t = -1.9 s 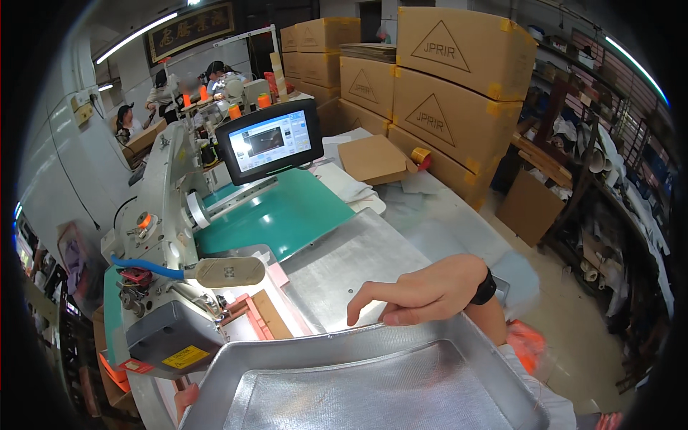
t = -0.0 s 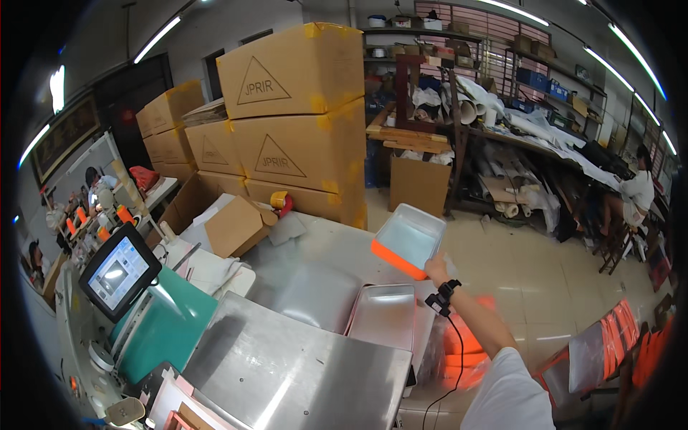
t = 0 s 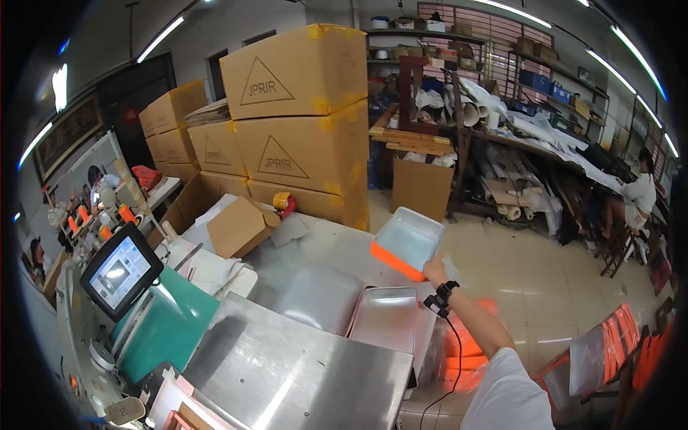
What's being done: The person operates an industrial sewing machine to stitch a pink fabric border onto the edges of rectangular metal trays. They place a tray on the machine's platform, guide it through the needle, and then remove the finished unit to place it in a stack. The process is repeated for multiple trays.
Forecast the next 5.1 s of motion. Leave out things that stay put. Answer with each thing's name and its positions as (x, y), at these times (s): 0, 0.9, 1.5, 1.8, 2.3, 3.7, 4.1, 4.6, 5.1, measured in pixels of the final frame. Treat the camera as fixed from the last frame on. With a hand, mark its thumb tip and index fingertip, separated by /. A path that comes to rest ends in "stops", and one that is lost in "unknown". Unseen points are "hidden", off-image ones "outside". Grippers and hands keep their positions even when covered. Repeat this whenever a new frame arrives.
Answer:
silver-lined orange tray: (407, 243) (370, 257) stops
translucent plastic sheet: (320, 299) (320, 299) (311, 298) (308, 300) (197, 359) hidden outside hidden hidden
right hand: (427, 263)/(438, 254) (378, 275)/(382, 262) (338, 313)/(329, 309) (346, 290)/(341, 291) (315, 298)/(322, 295) outside outside outside outside

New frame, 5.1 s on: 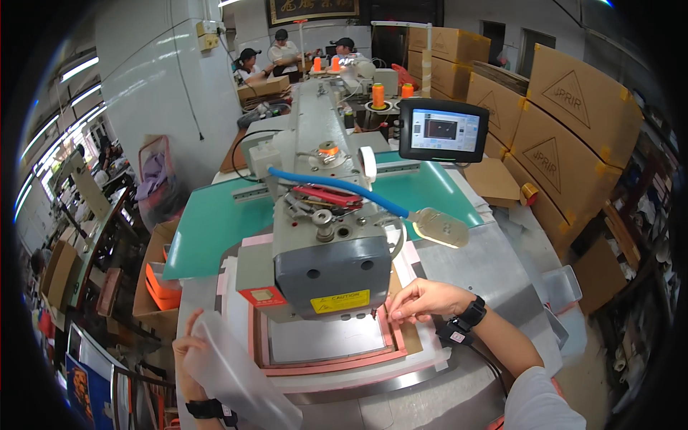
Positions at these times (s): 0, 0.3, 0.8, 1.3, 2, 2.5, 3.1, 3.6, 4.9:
translucent plastic sheet: (239, 374) (216, 336) (301, 335) (321, 331) (328, 333) (327, 338) stops
left hand: (198, 343)/(197, 335) (171, 339)/(175, 334) (240, 348)/(233, 333) (251, 325)/(237, 298) (270, 323)/(273, 313) (267, 337)/(268, 337) (263, 337)/(262, 339) (263, 339)/(267, 332) (268, 343)/(271, 340)
right hand: (395, 315)/(392, 320) (394, 316)/(391, 321) (394, 316)/(391, 321) (414, 313)/(409, 317) (405, 317)/(401, 321) stops

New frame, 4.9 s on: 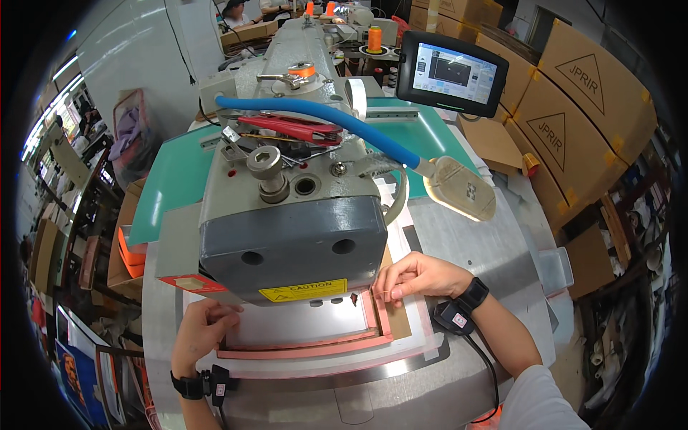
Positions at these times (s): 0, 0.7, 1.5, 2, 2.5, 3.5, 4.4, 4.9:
translucent plastic sheet: (299, 320) (302, 319) (302, 309) (301, 314) (301, 314) (312, 297) (298, 294) (304, 289)
left hand: (233, 319)/(237, 314) (238, 323)/(239, 317) (244, 333)/(230, 292) (234, 344)/(232, 320) (237, 342)/(230, 335) (297, 330)/(290, 282) (341, 346)/(356, 320) (363, 353)/(375, 317)
right hand: (392, 295)/(388, 299) (393, 301)/(389, 305) (379, 342)/(368, 329) (379, 341)/(370, 326) (377, 340)/(369, 325) (364, 261)/(351, 256) (428, 328)/(394, 331) (571, 267)/(564, 258)

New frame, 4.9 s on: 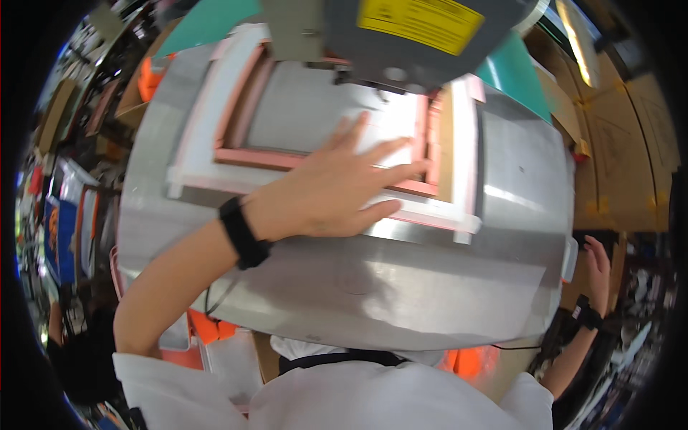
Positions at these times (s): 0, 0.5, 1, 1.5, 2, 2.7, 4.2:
silver-lined orange tray: hidden (535, 281) (527, 289) (530, 291) (563, 308) (496, 264) (178, 142)
left hand: (392, 204)/(422, 165) (362, 229)/(390, 163) (298, 136)/(284, 111) (316, 153)/(280, 132) (368, 217)/(390, 186) (395, 382)/(407, 270) (116, 40)/(130, 44)
right hand: (589, 254)/(587, 241) (515, 302)/(520, 293) (516, 312)/(530, 313) (512, 320)/(515, 318) (563, 332)/(566, 330) (534, 296)/(519, 284) (399, 120)/(385, 95)

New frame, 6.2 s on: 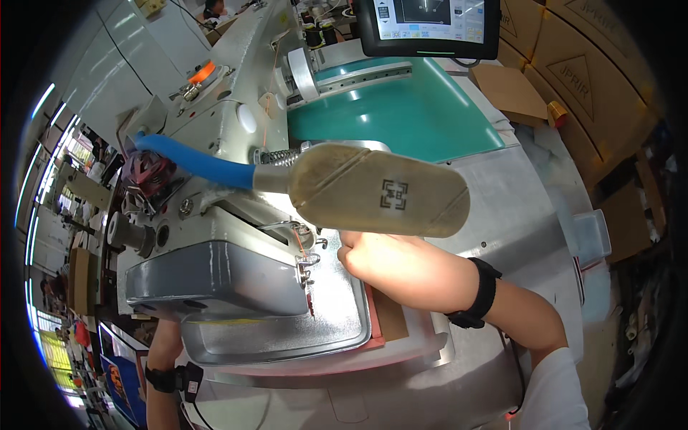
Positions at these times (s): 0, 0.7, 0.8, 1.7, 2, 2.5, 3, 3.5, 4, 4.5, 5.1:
silver-lined orange tray: (282, 306) (274, 300) (271, 301) (283, 295) (286, 301) (291, 307) (269, 332) (266, 338) stops
left hand: (176, 303)/(187, 295) (219, 334)/(197, 262) (220, 343)/(197, 263) (224, 343)/(208, 268) (224, 348)/(212, 275) (223, 345)/(211, 276) (217, 379)/(193, 299) (215, 385)/(192, 309) (216, 383)/(193, 308) (214, 386)/(193, 306) (213, 390)/(194, 307)
right hand: (366, 269)/(367, 262) (380, 234)/(379, 244) (382, 215)/(379, 228) (368, 303)/(351, 213) (376, 310)/(347, 228) (381, 313)/(358, 220) (356, 364)/(357, 288) (354, 369)/(347, 292) (346, 377)/(343, 296) (352, 376)/(344, 284) (354, 373)/(350, 291)

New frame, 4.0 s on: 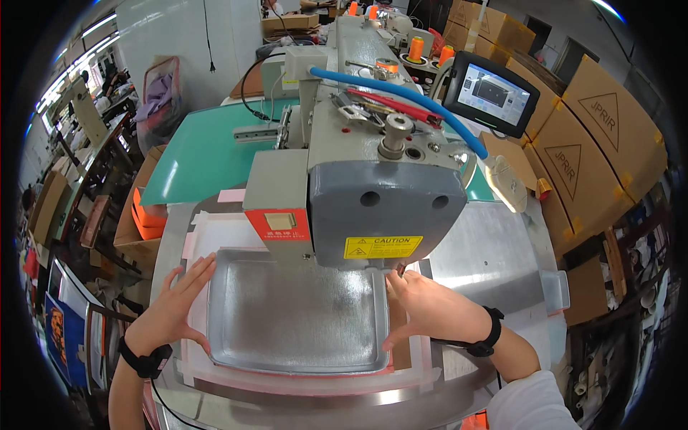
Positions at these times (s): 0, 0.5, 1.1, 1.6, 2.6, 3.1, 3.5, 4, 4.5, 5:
silver-lined orange tray: (298, 312) (300, 311) (304, 313) (302, 314) (344, 312) (366, 310) (386, 308) (412, 305) (428, 298) (421, 276)
left hand: (209, 357)/(212, 266) (206, 360)/(214, 262) (208, 364)/(216, 264) (202, 363)/(213, 264) (234, 369)/(244, 263) (273, 366)/(267, 267) (301, 366)/(289, 283) (332, 365)/(318, 297) (345, 361)/(338, 290) (335, 325)/(318, 269)
right hand: (381, 352)/(389, 277) (385, 351)/(389, 268) (387, 348)/(392, 275) (387, 347)/(386, 271) (426, 340)/(423, 254) (447, 333)/(443, 252) (465, 331)/(461, 255) (483, 326)/(478, 253) (495, 317)/(489, 245) (488, 294)/(479, 228)

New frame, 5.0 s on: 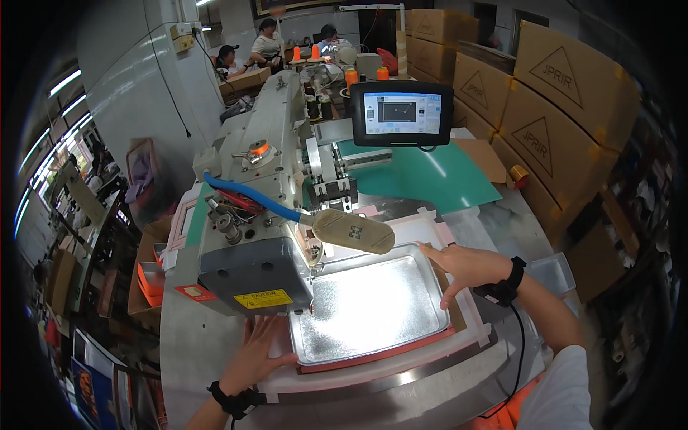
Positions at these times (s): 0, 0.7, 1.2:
silver-lined orange tray: (369, 307) (363, 283) (362, 263)
left hand: (299, 359)/(280, 315) (288, 328)/(286, 308) (278, 309)/(280, 294)
right hand: (445, 311)/(427, 248) (429, 285)/(411, 225) (420, 267)/(403, 211)

